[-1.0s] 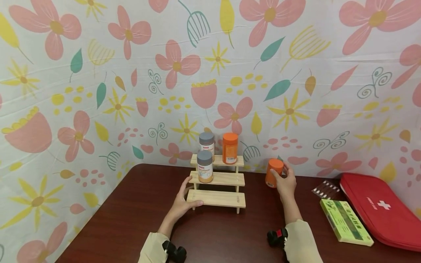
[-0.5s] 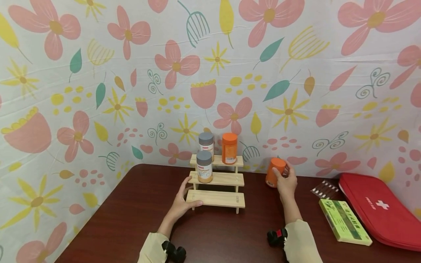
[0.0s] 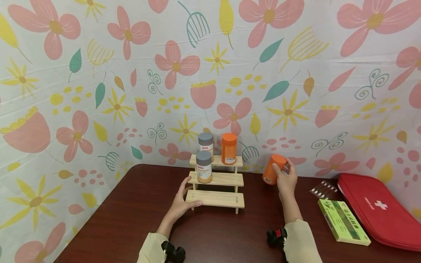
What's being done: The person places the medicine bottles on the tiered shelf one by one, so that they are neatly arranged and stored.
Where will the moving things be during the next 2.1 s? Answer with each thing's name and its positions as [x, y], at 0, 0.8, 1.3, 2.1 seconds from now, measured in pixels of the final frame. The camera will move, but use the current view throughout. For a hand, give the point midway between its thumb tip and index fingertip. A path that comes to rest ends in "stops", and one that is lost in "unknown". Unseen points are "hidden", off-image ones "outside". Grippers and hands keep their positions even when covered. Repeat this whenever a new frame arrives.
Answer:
orange medicine bottle: [274, 169] [268, 160] [255, 161] [235, 167]
right hand: [288, 160] [282, 151] [270, 151] [246, 158]

